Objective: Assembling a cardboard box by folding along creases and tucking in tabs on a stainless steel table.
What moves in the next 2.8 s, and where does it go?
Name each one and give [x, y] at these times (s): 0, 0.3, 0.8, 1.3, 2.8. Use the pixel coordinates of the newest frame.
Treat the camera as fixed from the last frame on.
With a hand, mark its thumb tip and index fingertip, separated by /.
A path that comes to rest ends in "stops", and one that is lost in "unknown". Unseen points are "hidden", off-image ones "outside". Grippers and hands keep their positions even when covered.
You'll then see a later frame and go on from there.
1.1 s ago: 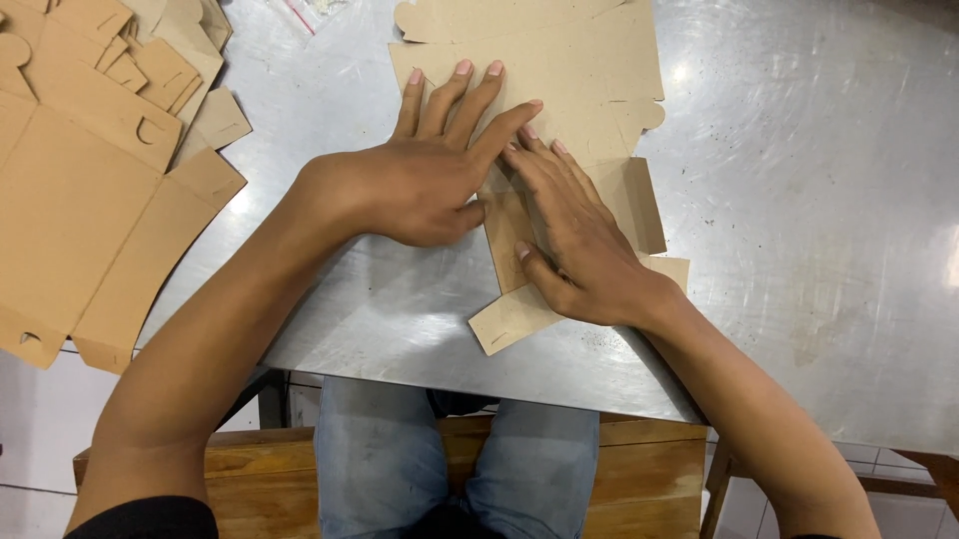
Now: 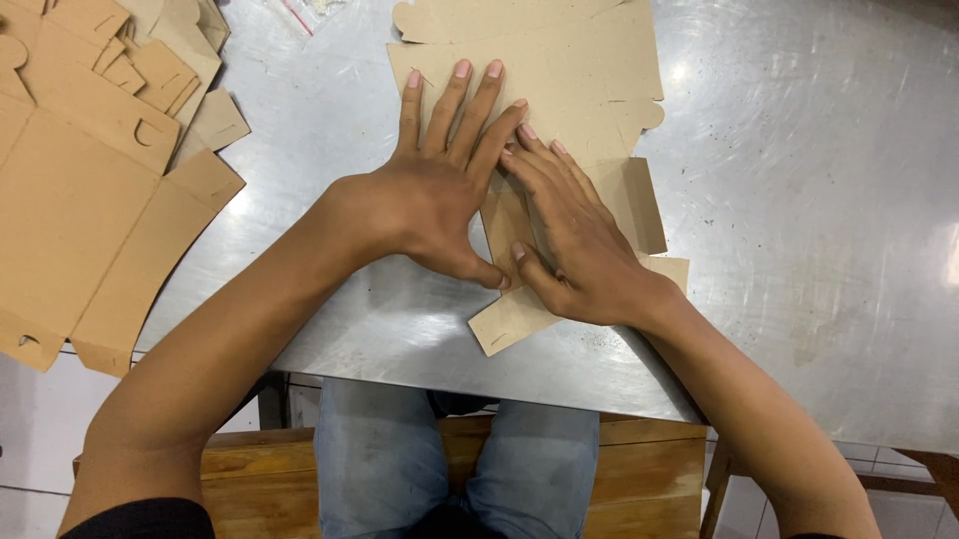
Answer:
left hand: [508, 291]/[521, 101] [491, 264]/[523, 100] [487, 210]/[521, 102] [507, 256]/[520, 99] [488, 218]/[519, 87]

